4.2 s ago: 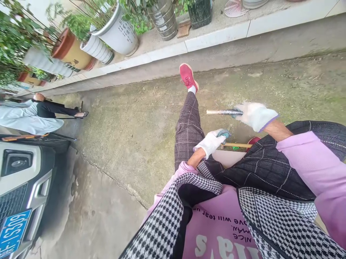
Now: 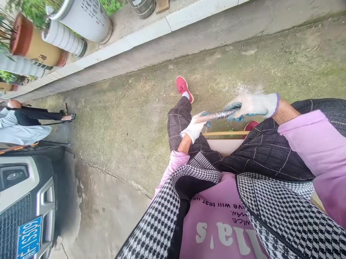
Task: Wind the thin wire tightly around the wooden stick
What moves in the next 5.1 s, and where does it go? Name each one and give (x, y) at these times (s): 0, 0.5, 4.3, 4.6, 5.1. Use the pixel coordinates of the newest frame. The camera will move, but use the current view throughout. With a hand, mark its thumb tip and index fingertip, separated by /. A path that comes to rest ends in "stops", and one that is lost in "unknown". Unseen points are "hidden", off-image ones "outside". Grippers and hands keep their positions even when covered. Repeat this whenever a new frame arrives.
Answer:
wooden stick with wire coil: (220, 100) (219, 97) (220, 119) (216, 102) (221, 107)
thin metal wire: (211, 119) (219, 114) (213, 119) (211, 110) (215, 114)
left hand: (212, 115)/(210, 118) (218, 126)/(222, 126) (210, 114)/(206, 115) (215, 115)/(213, 117) (216, 120)/(213, 119)

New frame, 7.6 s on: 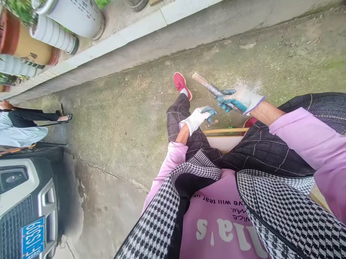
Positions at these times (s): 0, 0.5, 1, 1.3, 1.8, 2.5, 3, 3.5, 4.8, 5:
wooden stick with wire coil: (215, 91) (219, 86) (223, 98) (226, 81) (239, 63) (271, 38) (283, 33) (224, 97) (228, 82) (228, 82)
thin metal wire: (210, 99) (212, 98) (213, 106) (213, 97) (217, 84) (235, 71) (242, 67) (215, 105) (212, 93) (214, 95)
left hand: (214, 113)/(213, 113) (215, 112)/(213, 114) (210, 105)/(210, 113) (211, 104)/(211, 113) (212, 109)/(209, 112) (218, 100)/(219, 101) (215, 103)/(215, 97) (214, 113)/(216, 111) (208, 112)/(206, 108) (214, 113)/(212, 111)
right hand: (209, 102)/(220, 98) (218, 98)/(221, 94) (234, 99)/(234, 98) (235, 89)/(237, 88) (233, 79)/(235, 74) (250, 69)/(254, 61) (258, 66)/(260, 59) (238, 100)/(235, 99) (231, 100)/(228, 94) (231, 101)/(228, 95)

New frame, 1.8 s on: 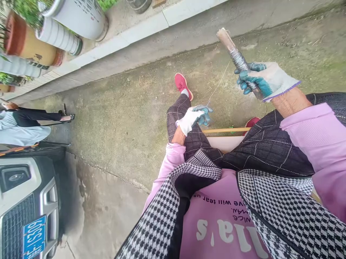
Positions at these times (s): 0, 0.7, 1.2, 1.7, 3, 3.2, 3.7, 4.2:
wooden stick with wire coil: (240, 63) (272, 38) (284, 33) (225, 97) (229, 82) (229, 82) (232, 78) (233, 78)
thin metal wire: (218, 83) (236, 71) (243, 66) (216, 105) (213, 93) (215, 95) (220, 91) (219, 91)
left hand: (213, 109)/(210, 112) (219, 99)/(220, 101) (216, 102)/(216, 96) (215, 112)/(217, 111) (209, 111)/(207, 107) (215, 112)/(213, 110) (220, 108)/(222, 108) (223, 102)/(217, 108)
right hand: (234, 79)/(236, 74) (251, 68)/(255, 61) (259, 66)/(261, 59) (239, 100)/(236, 99) (232, 99)/(229, 93) (232, 100)/(229, 94) (233, 99)/(229, 93) (235, 98)/(232, 91)

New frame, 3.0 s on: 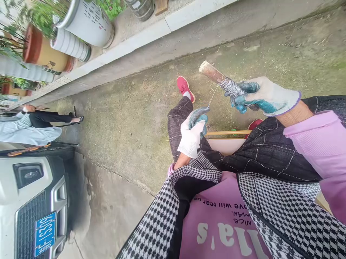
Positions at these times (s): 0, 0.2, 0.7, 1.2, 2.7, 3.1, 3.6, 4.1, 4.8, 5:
wooden stick with wire coil: (228, 86) (228, 86) (231, 82) (232, 82) (231, 87) (230, 89) (230, 91) (226, 95) (226, 83) (227, 83)
thin metal wire: (212, 96) (215, 99) (219, 95) (219, 95) (223, 98) (223, 101) (222, 102) (218, 104) (215, 97) (212, 95)
left hand: (208, 115)/(207, 110) (214, 116)/(213, 114) (219, 112)/(221, 111) (221, 106)/(216, 111) (216, 99)/(223, 107) (216, 96)/(223, 111) (213, 97)/(216, 110) (216, 105)/(214, 111) (219, 110)/(214, 114) (205, 102)/(209, 109)
right hand: (232, 103)/(229, 97) (231, 104)/(229, 98) (233, 103)/(228, 96) (234, 102)/(231, 95) (233, 108)/(233, 101) (235, 110)/(233, 101) (236, 112)/(235, 105) (233, 113)/(232, 104) (231, 101)/(231, 95) (230, 102)/(230, 95)

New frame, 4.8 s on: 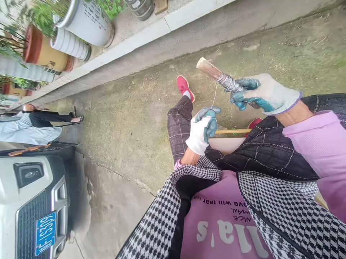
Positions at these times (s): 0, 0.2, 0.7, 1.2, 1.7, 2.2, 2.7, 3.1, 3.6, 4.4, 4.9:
wooden stick with wire coil: (225, 81) (226, 81) (226, 82) (223, 89) (218, 100) (221, 120) (221, 104) (228, 116) (233, 71) (226, 119) (216, 96)
thin metal wire: (215, 95) (211, 94) (211, 96) (212, 101) (211, 109) (212, 119) (212, 112) (216, 118) (222, 92) (212, 111) (215, 105)
left hand: (218, 108)/(214, 113) (204, 101)/(208, 107) (205, 103)/(205, 110) (213, 113)/(210, 114) (215, 116)/(213, 116) unknown
right hand: (230, 100)/(231, 93) (229, 100)/(230, 93) (232, 102)/(231, 93) (230, 106)/(229, 96) (227, 106)/(228, 102) (232, 124)/(225, 119) (231, 110)/(228, 107) (243, 116)/(240, 118) (234, 92)/(235, 86) (242, 118)/(236, 120) (221, 111)/(218, 105)

